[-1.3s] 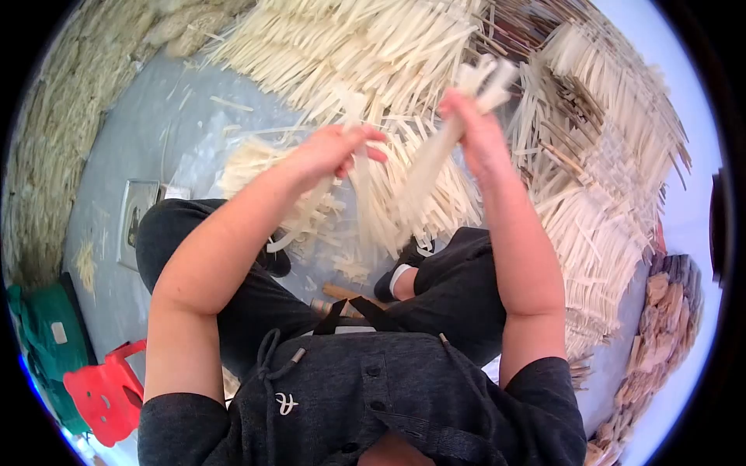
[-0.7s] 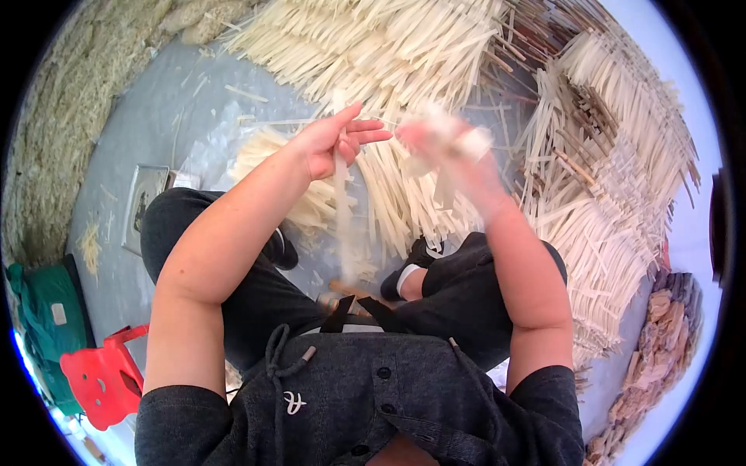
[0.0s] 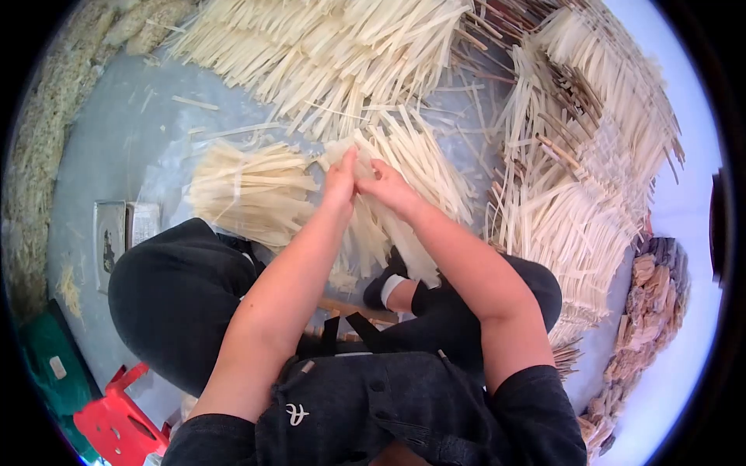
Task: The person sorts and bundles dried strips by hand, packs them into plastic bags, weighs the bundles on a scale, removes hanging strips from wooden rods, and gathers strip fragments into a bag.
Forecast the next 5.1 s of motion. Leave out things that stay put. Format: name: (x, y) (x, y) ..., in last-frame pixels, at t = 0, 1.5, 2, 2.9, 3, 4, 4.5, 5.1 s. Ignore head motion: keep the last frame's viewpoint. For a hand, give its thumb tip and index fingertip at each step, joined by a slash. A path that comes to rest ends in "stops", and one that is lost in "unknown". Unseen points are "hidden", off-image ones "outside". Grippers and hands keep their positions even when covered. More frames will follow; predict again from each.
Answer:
bundle of pale dried strips: (373, 227) (359, 189) (357, 194) (351, 194) (348, 197) (343, 203) (346, 181) (301, 178)
left hand: (353, 148)/(356, 159) (358, 203)/(332, 186) (353, 207)/(328, 193) (348, 206)/(331, 198) (346, 199)/(331, 199) (346, 197)/(332, 196) (355, 175)/(347, 172) (346, 135)/(316, 116)
right hand: (360, 180)/(369, 160) (330, 143)/(333, 134) (359, 152)/(363, 150) (363, 186)/(370, 181) (357, 198)/(362, 188) (356, 197)/(349, 182) (354, 171)/(355, 179) (325, 200)/(361, 140)

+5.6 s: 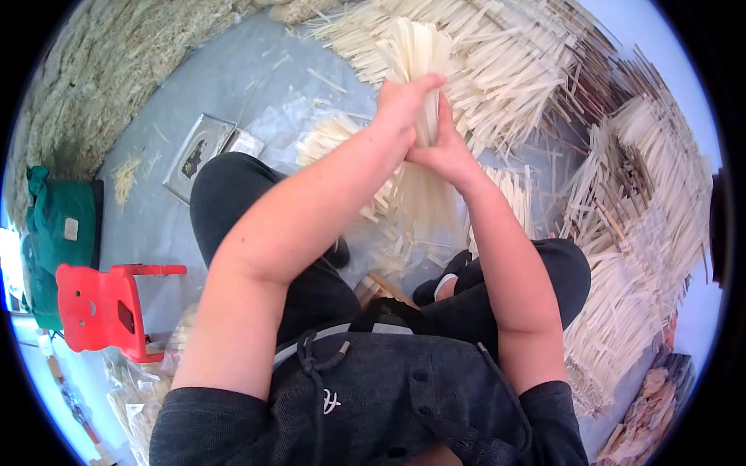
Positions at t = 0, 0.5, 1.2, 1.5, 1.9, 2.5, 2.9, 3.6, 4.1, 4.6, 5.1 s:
clear plastic bag of dried strips: (329, 142) (329, 142) (351, 126) (349, 119) (347, 139) (344, 119) (358, 131) (372, 131) (367, 107) stops
bundle of pale dried strips: (422, 126) (425, 135) (370, 168) (374, 152) (362, 157) hidden hidden hidden hidden hidden hidden
bundle of pale dried strips: (507, 196) (507, 196) (507, 196) (507, 196) (507, 196) (507, 196) (507, 196) (499, 201) (472, 179) (456, 175) (470, 180)
single dried strip: hidden hidden hidden hidden hidden hidden hidden hidden (436, 167) (394, 123) (364, 106)
left hand: (439, 76)/(423, 77) (391, 100)/(387, 107) (348, 124)/(348, 129) (355, 120)/(352, 125) (337, 148)/(335, 152) (351, 129)/(354, 131) (350, 155)/(352, 154) (352, 153)/(353, 153) (368, 147)/(367, 129) (376, 120)/(377, 122) (347, 89)/(349, 102)
right hand: (400, 148)/(443, 92) (415, 144)/(431, 119) (387, 192)/(387, 165) (373, 153)/(367, 135) (352, 173)/(353, 153) (392, 126)/(402, 137) (405, 146)/(429, 146) (483, 212)/(501, 202) (467, 194)/(477, 180) (451, 192)/(465, 178) (467, 191)/(474, 178)

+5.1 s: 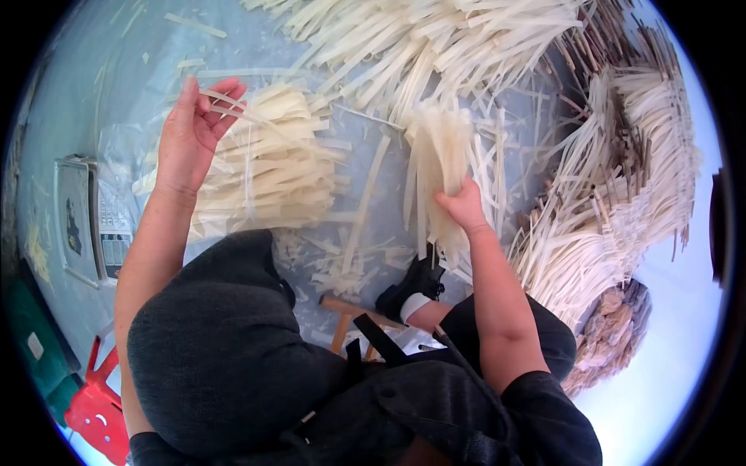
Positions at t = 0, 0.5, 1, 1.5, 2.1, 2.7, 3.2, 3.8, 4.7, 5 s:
clear plastic bag of dried strips: (242, 163) (242, 163) (242, 163) (242, 163) (242, 163) (242, 163) (242, 163) (242, 163) (192, 175) (191, 167)
bundle of pale dried strips: (445, 177) (403, 187) (348, 199) (332, 184) (315, 179) (311, 187) (287, 185) (275, 188) (326, 153) (293, 165)
single dried strip: (239, 108) (316, 163) hidden hidden hidden hidden hidden hidden hidden hidden
bundle of pale dried strips: (490, 169) (490, 169) (490, 169) (490, 169) (490, 169) (490, 169) (458, 169) (444, 159) stops
left hand: (193, 84)/(206, 111) (314, 150)/(325, 146) (298, 148)/(322, 143) (283, 150)/(322, 141) (308, 158)/(312, 142) (312, 166)/(314, 144) (270, 164)/(279, 142) (267, 170)/(279, 146) (246, 169)/(236, 137) (210, 162)/(216, 149)
right hand: (439, 193)/(448, 167) (410, 213)/(409, 177) (365, 228)/(363, 176) (329, 210)/(343, 156) (311, 204)/(345, 141) (372, 142)/(362, 140) (419, 189)/(418, 186) (394, 178)/(395, 175) (332, 177)/(349, 108) (329, 193)/(312, 132)

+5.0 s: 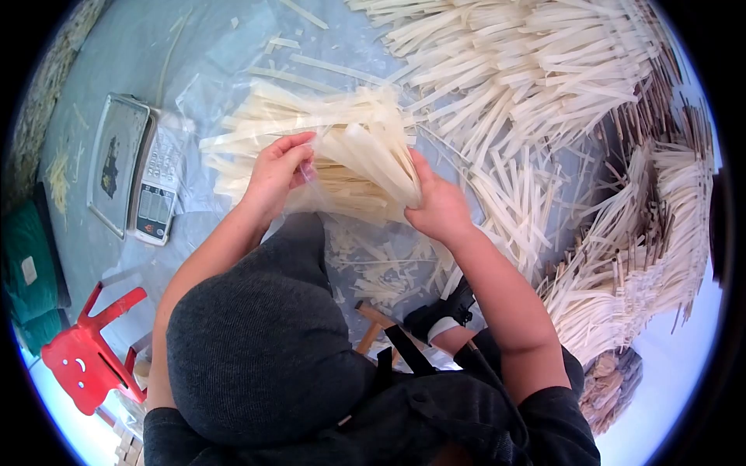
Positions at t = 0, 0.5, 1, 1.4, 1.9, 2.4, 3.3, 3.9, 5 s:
clear plastic bag of dried strips: (297, 146) (293, 144) (296, 148) (295, 144) (295, 147) (315, 156) (316, 158) (313, 157) (330, 157)
bundle of pale dried strips: (396, 175) (408, 169) (388, 164) (384, 170) (350, 153) (350, 150) hidden hidden hidden
left hand: (308, 147)/(314, 136) (335, 160)/(348, 133) (310, 140)/(313, 116) (333, 165)/(346, 132) (343, 186)/(359, 159) (199, 115)/(200, 107) (257, 172)/(245, 120) (246, 149)/(243, 115) (326, 172)/(340, 148)
right hand: (413, 208)/(413, 149) (428, 192)/(389, 149) (407, 186)/(368, 138) (405, 193)/(365, 151) (353, 183)/(346, 148) (442, 131)/(447, 119) (374, 150)/(399, 99) (367, 128)/(359, 87) (462, 219)/(473, 216)

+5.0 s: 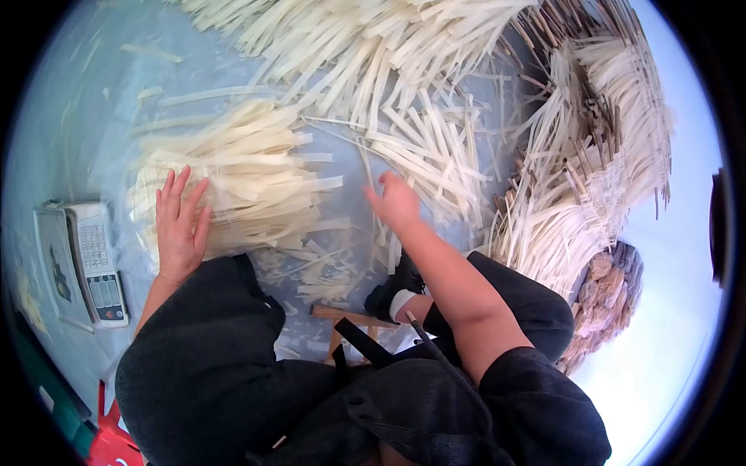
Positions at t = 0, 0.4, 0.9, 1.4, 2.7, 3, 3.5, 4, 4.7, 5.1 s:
bundle of pale dried strips: (429, 161) (433, 158) (421, 181) (431, 161) (427, 165) (427, 165) (427, 165) (427, 165) (421, 167) (421, 171)
right hand: (371, 191)/(383, 183) (411, 169)/(423, 150) (399, 190)/(409, 174) (420, 179)/(438, 167) (422, 211)/(419, 220) (439, 189)/(440, 195) (462, 216)/(464, 228) (435, 167)/(442, 174) (407, 181)/(429, 158) (410, 183)/(429, 156)

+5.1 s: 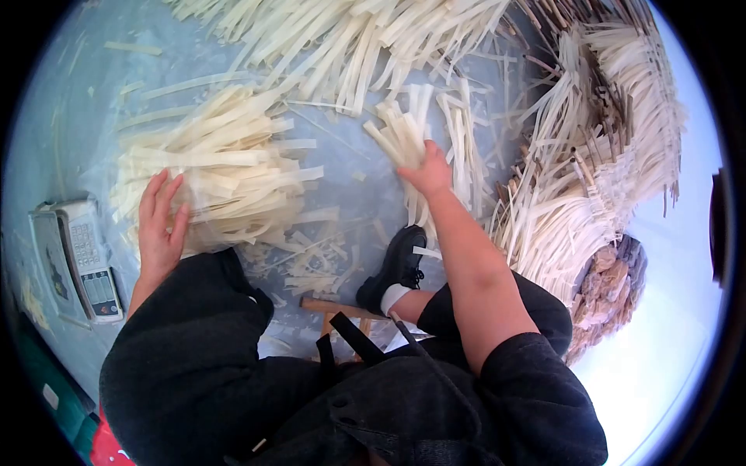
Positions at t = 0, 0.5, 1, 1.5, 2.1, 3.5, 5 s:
bundle of pale dried strips: (414, 157) (410, 167) (585, 239) (483, 400) hidden (106, 338) (115, 335)
few loose dried strips: (464, 146) (464, 146) (464, 146) (464, 146) (464, 146) (464, 146) (411, 164)
right hand: (403, 170)/(424, 141) (406, 182)/(420, 151) (546, 204)/(568, 167) (422, 389)/(504, 273) (398, 227)/(390, 222) (413, 168)/(418, 164) (420, 167)/(419, 159)

